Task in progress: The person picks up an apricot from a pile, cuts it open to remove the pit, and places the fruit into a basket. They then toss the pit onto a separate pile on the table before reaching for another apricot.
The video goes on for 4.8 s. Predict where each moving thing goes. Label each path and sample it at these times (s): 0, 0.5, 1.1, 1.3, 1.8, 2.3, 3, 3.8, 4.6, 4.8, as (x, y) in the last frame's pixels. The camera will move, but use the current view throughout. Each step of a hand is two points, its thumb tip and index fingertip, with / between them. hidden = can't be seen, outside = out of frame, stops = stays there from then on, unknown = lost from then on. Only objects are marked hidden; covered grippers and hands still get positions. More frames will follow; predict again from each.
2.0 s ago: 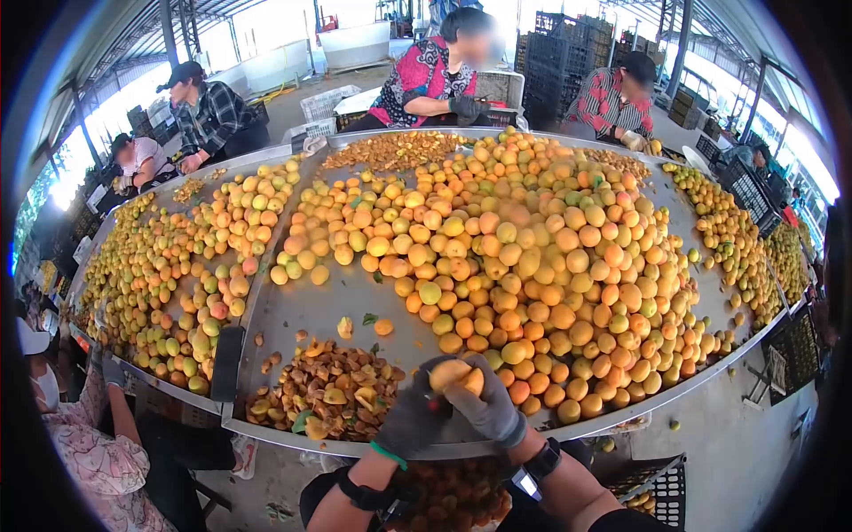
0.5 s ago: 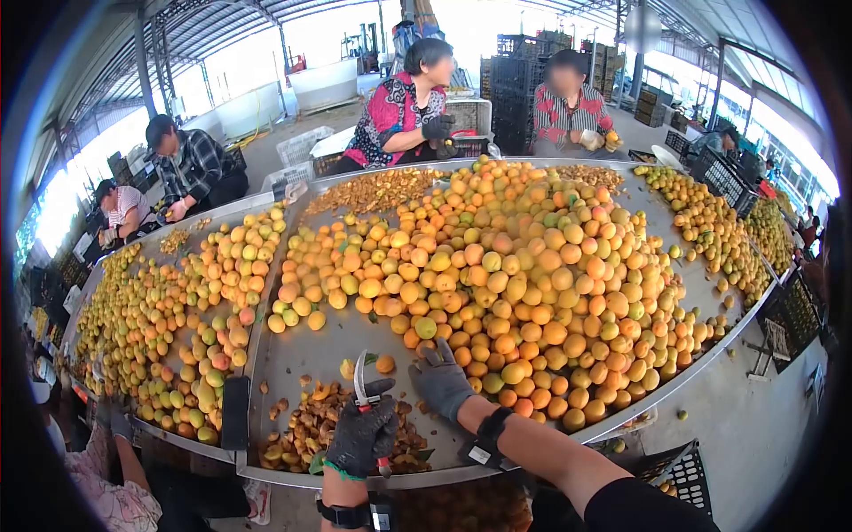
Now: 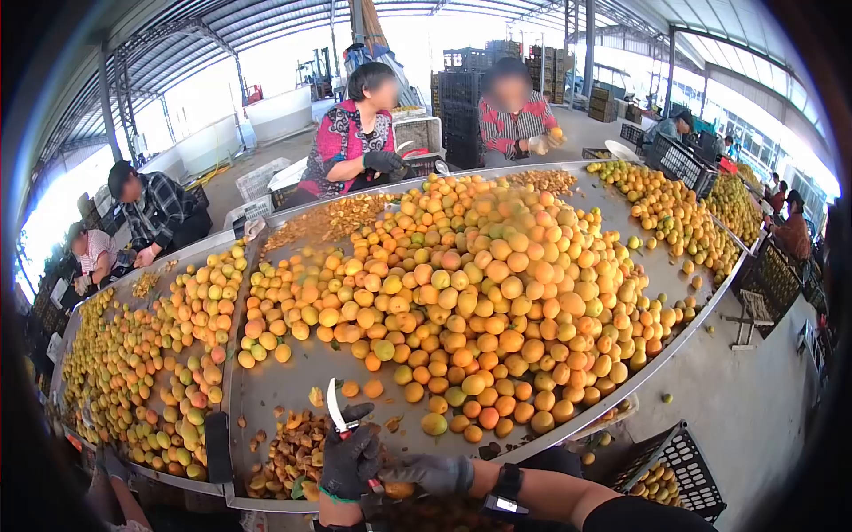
red-handled curved knife: (345, 432) (354, 437) (317, 438) (307, 436) (317, 434) (294, 438) (299, 440) (332, 422) stops
orange apricot: (398, 488) (399, 468) (400, 445) (400, 442) (399, 480) (392, 452) (390, 460) (397, 463) (390, 456) (389, 461)
left hand: (368, 433)/(365, 408) (383, 426)/(365, 400) (312, 423)/(312, 409) (311, 424)/(310, 406) (324, 428)/(326, 411) (297, 422)/(303, 408) (306, 423)/(308, 410) (352, 413)/(352, 409) (349, 408)/(346, 405) (348, 407)/(346, 407)
right hand: (388, 478)/(374, 474) (388, 465)/(388, 450) (399, 441)/(387, 434) (394, 449)/(384, 436) (389, 459)/(370, 466) (383, 465)/(373, 447) (384, 471)/(373, 454) (389, 468)/(386, 460) (378, 455)/(377, 448) (384, 465)/(376, 454)

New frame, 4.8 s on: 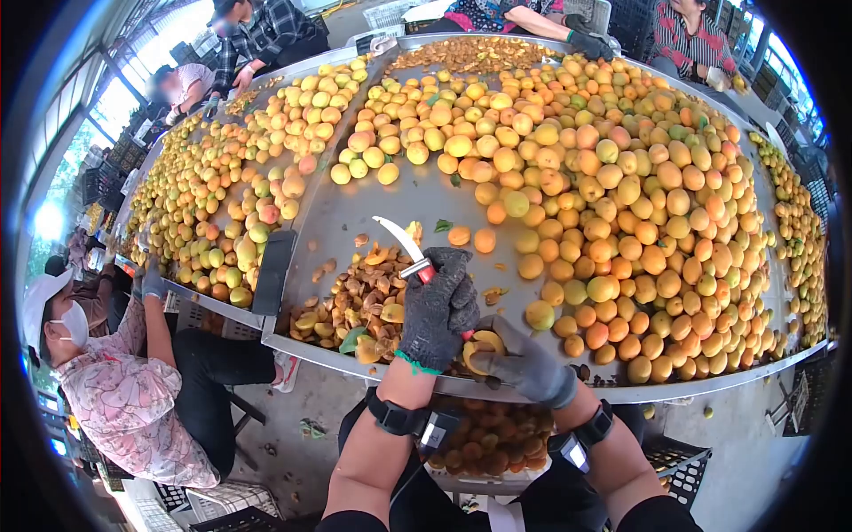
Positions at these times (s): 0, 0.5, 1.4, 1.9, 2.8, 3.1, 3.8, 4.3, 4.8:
red-handled curved knife: (426, 273) (412, 277) (396, 277) (367, 277) (509, 293) (434, 254) (514, 295) (513, 302) (511, 315)
orange apricot: (482, 351) (477, 345) (493, 334) (481, 438) hidden hidden hidden hidden hidden
yellow-green apricot: (516, 203) (516, 203) (516, 203) (516, 203) (516, 203) (515, 203) (533, 317) (549, 305) (540, 316)
left hand: (461, 263)/(458, 261) (443, 261)/(443, 261) (423, 252)/(419, 258) (396, 254)/(393, 256) (516, 344)/(515, 330) (461, 283)/(458, 282) (505, 334)/(488, 310) (517, 345)/(512, 318) (516, 349)/(513, 327)
right hand: (474, 356)/(468, 335) (466, 358)/(465, 330) (474, 341)/(480, 327) (488, 436)/(472, 430) (567, 250)/(563, 218) (513, 213)/(512, 177) (524, 332)/(524, 291) (536, 328)/(542, 285) (525, 342)/(531, 300)

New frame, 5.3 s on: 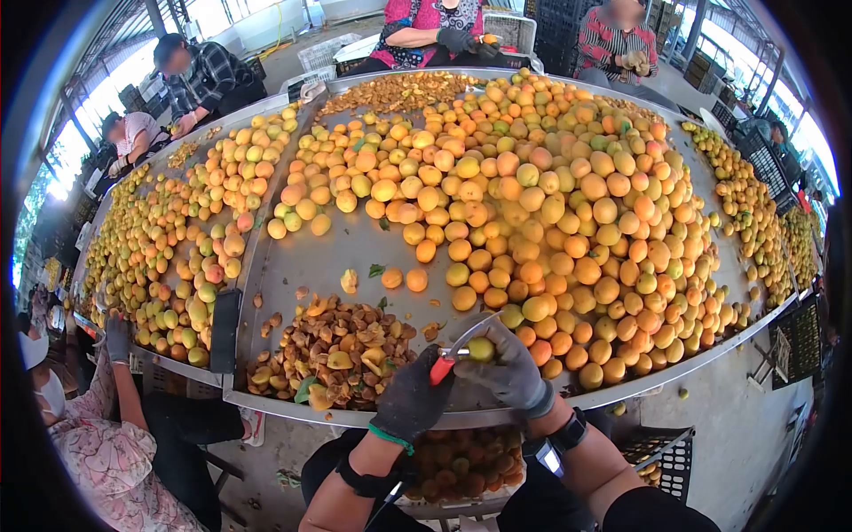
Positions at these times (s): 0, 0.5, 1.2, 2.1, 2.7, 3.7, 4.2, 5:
red-handled curved knife: (451, 356) (454, 363) (447, 336) (445, 367) (454, 372) (462, 366) (461, 360) (455, 358)
yellow-green apricot: (479, 350) (491, 359) (478, 335) (505, 331) (507, 341) (508, 340) (492, 336) (463, 333)
left hand: (456, 374)/(447, 354) (465, 384)/(463, 369) (461, 368)/(444, 349) (453, 385)/(447, 370) (465, 391)/(453, 377) (467, 373)/(453, 370) (465, 365)/(451, 356) (467, 370)/(452, 354)
right hand: (456, 372)/(457, 349) (462, 381)/(463, 360) (471, 341)/(457, 321) (497, 361)/(488, 308) (491, 375)/(491, 330) (489, 364)/(496, 326) (483, 341)/(472, 314) (474, 330)/(452, 316)

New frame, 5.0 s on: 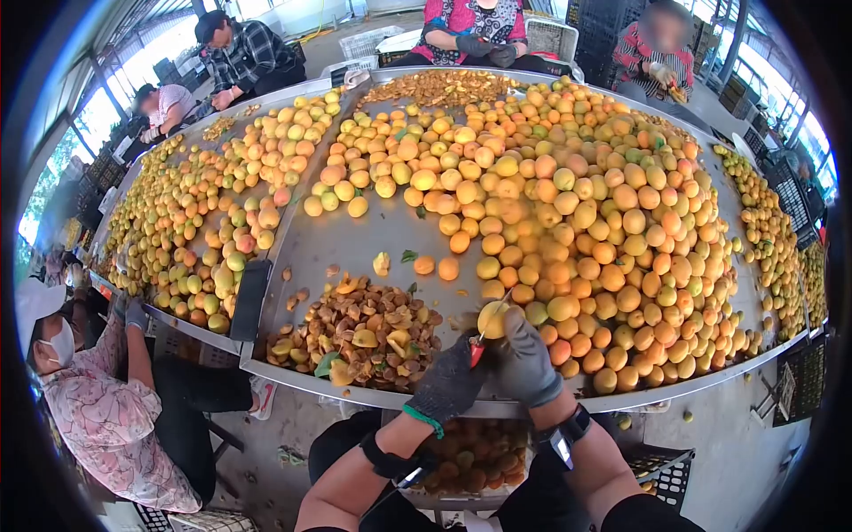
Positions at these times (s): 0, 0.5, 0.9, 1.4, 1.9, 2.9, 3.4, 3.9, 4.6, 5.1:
red-handled curved knife: (479, 347) (477, 340) (474, 339) (476, 345) (479, 343) (470, 344) (474, 340) (470, 338) (459, 328) (439, 322)
left hand: (490, 360)/(477, 343) (484, 353)/(471, 332) (472, 349)/(461, 330) (468, 357)/(462, 331) (468, 353)/(461, 326) (481, 352)/(480, 294) (455, 350)/(469, 299) (466, 346)/(479, 298) (458, 339)/(471, 298) (456, 344)/(459, 315)
right hand: (504, 318)/(483, 303) (485, 326)/(469, 312) (490, 336)/(488, 317) (488, 328)/(480, 307) (503, 311)/(486, 300) (484, 327)/(484, 312) (478, 332)/(473, 318) (477, 340)/(481, 313) (467, 349)/(475, 320) (496, 317)/(481, 312)

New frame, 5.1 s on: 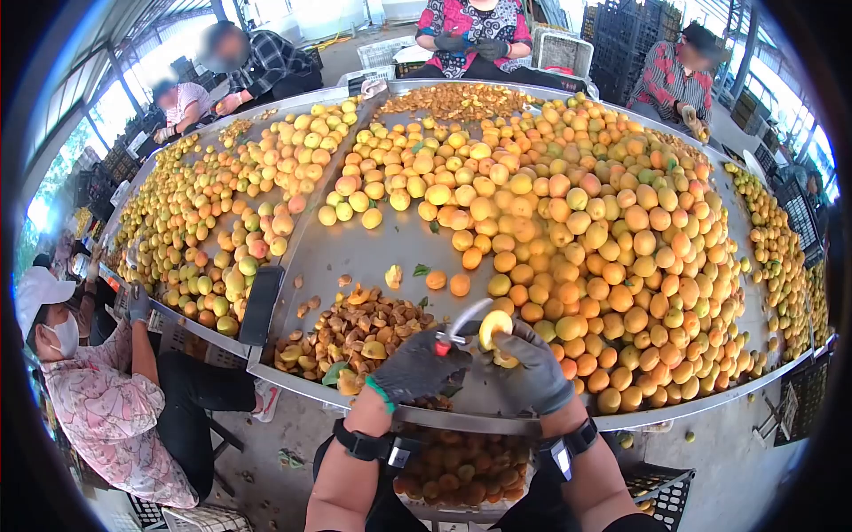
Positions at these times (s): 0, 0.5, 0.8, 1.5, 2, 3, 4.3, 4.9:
red-handled curved knife: (449, 338) (402, 323) (399, 328) (380, 320) (389, 320) (396, 315) (376, 328) (360, 316)
yellow-green apricot: (497, 336) (491, 373) (452, 412) (495, 367) (482, 354) hidden (459, 383) (454, 379)
left hand: (465, 360)/(469, 332) (437, 343)/(445, 308) (433, 336)/(443, 303) (412, 321)/(417, 290) (425, 319)/(428, 290) (412, 296)/(402, 276) (409, 320)/(421, 323) (378, 296)/(399, 296)
right hand: (505, 335)/(491, 329) (499, 342)/(466, 363) (448, 391)/(428, 397) (484, 360)/(480, 341) (477, 347)/(472, 339) (449, 375)/(445, 371) (469, 361)/(449, 356) (467, 362)/(444, 356)

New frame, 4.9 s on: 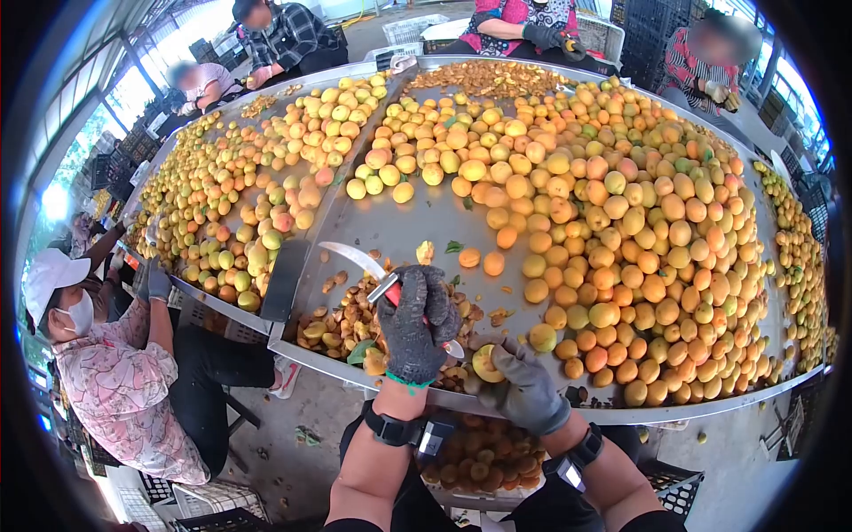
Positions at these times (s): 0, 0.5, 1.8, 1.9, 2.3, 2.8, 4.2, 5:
red-handled curved knife: (394, 293) (413, 304) (424, 302) (437, 306) (424, 301) (433, 304) (416, 308) (396, 302)
yellow-green apricot: (489, 363) (484, 374) (493, 373) (495, 375) (486, 380) (496, 376) (482, 362) (470, 355)
left hand: (414, 272)/(436, 273) (442, 292)/(455, 295) (453, 297)/(455, 303) (468, 302)/(470, 308) (443, 285)/(451, 293) (454, 288)/(462, 295) (425, 284)/(439, 290) (409, 275)/(415, 279)
right hand: (504, 346)/(480, 339) (495, 355)/(474, 356) (506, 362)/(483, 359) (511, 354)/(495, 353) (500, 358)/(485, 361) (507, 353)/(489, 361) (497, 347)/(477, 347) (474, 366)/(481, 356)

